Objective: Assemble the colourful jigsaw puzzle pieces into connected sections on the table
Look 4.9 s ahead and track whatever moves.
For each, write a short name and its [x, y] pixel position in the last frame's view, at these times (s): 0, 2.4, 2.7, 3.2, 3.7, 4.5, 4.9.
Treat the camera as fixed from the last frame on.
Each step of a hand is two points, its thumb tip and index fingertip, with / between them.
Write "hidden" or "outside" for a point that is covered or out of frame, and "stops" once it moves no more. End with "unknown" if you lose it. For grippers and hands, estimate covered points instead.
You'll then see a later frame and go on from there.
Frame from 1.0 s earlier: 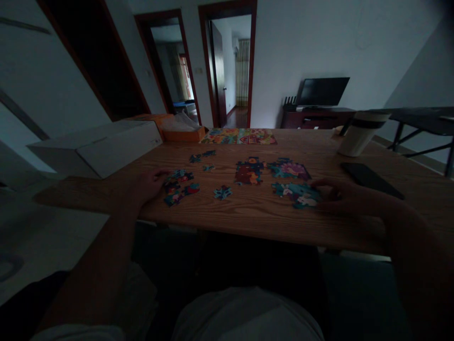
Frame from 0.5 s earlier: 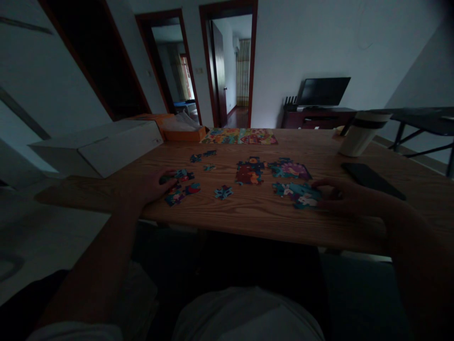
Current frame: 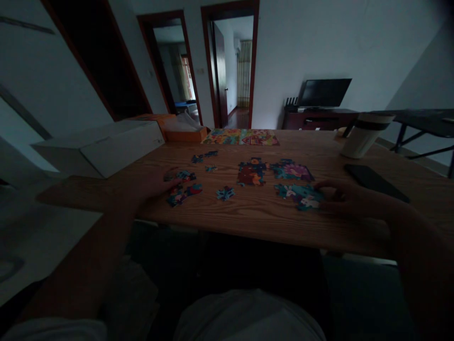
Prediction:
teal and orange puzzle piece: hidden hidden hidden [243, 159] [241, 166] [261, 167] [256, 188]
right hand: [320, 205]/[314, 190] [318, 204]/[314, 191] [317, 202]/[314, 191] [318, 202]/[314, 191] [317, 200]/[314, 190] [282, 174]/[277, 167] [270, 185]/[265, 179]

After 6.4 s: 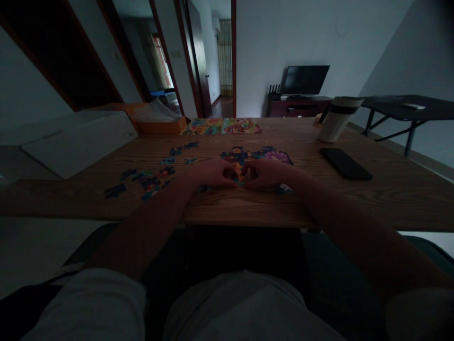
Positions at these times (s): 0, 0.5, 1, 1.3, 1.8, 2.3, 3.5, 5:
blue patterned puzzle edge piece: [148, 195] [148, 195] [148, 195] [148, 195] [148, 195] [153, 194] [249, 167] [250, 181]
left hand: [235, 186]/[237, 179] [235, 186]/[239, 178] [210, 141]/[210, 141] [151, 158]/[151, 154] unknown
right hand: [247, 186]/[245, 176] [248, 185]/[245, 176] [257, 165]/[254, 159] [258, 179]/[258, 172] [262, 183]/[264, 177] [267, 182]/[265, 177] [252, 172]/[249, 172] [255, 175]/[259, 171]

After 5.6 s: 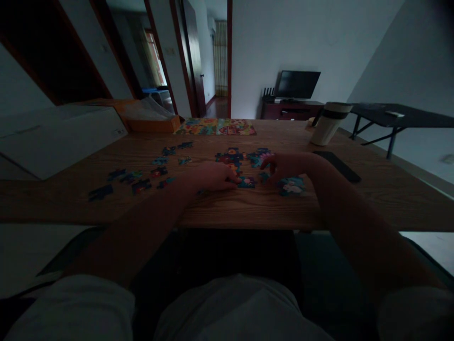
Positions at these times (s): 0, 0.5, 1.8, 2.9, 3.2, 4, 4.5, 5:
teal puzzle section with white flowers: [289, 186] [289, 186] [289, 186] [289, 186] [289, 186] [289, 186] [286, 183] [281, 177]
left hand: [236, 186]/[237, 187] [236, 185]/[242, 184] [236, 185]/[243, 184] [236, 185]/[242, 183] [236, 185]/[243, 183] [249, 189]/[258, 185] stops
right hand: [267, 184]/[260, 170] [265, 186]/[259, 177] [260, 187]/[255, 179] [264, 189]/[259, 179] [265, 189]/[258, 178] [264, 189]/[259, 176] [261, 180]/[259, 167] [286, 154]/[286, 151]

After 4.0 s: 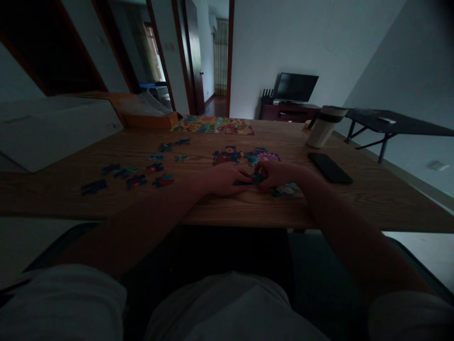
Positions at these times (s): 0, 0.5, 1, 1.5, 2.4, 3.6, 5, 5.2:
teal puzzle section with white flowers: [285, 190] [281, 183] [277, 177] [277, 177] [277, 177] [280, 182] [284, 186] [285, 186]
left hand: [245, 188]/[254, 185] [246, 189]/[253, 184] [246, 185]/[251, 184] [253, 175]/[252, 171] [255, 176]/[257, 169] [255, 181]/[251, 172] [258, 186]/[250, 179] [254, 186]/[248, 178]
right hand: [260, 188]/[255, 176] [257, 180]/[255, 167] [283, 155]/[282, 152] [284, 160]/[282, 161] [283, 157]/[281, 158] [272, 176]/[271, 168] [271, 187]/[272, 171] [271, 187]/[273, 173]

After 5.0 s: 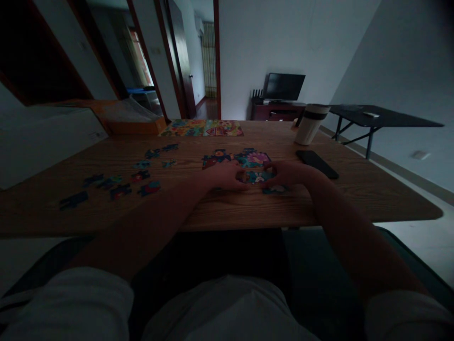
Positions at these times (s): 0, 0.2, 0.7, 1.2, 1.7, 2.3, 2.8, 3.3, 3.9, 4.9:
teal leaf-patterned puzzle piece: [255, 176] [254, 176] [254, 180] [255, 181] [256, 176] [246, 168] [247, 167] [247, 166] [246, 168] hidden
left hand: [248, 188]/[241, 181] [244, 188]/[238, 181] [254, 189]/[246, 181] [254, 188]/[250, 181] [253, 187]/[253, 173] [245, 176]/[240, 174] [243, 175]/[243, 170] [244, 176]/[244, 169] [244, 176]/[245, 162] [255, 190]/[262, 183]
right hand: [261, 187]/[263, 171] [261, 188]/[264, 173] [264, 187]/[262, 175] [270, 177]/[264, 178] [264, 180]/[262, 179] [266, 181]/[263, 178] [255, 176]/[249, 171] [253, 177]/[248, 174] [263, 173]/[261, 170] [266, 175]/[263, 174]

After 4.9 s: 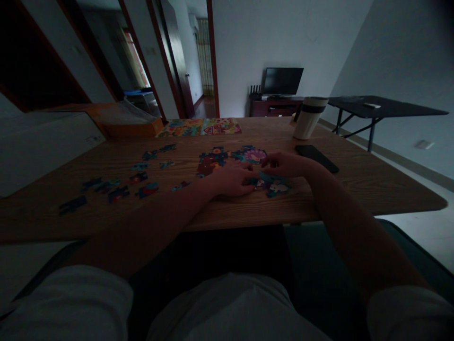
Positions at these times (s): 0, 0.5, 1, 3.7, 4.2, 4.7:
teal puzzle section with white flowers: [273, 185] [274, 185] [274, 184] [282, 183] [289, 190] [289, 190]
right hand: [265, 172]/[261, 172] [265, 172]/[261, 171] [264, 172]/[262, 171] [269, 171]/[274, 173] [273, 173]/[278, 177] [301, 177]/[300, 177]

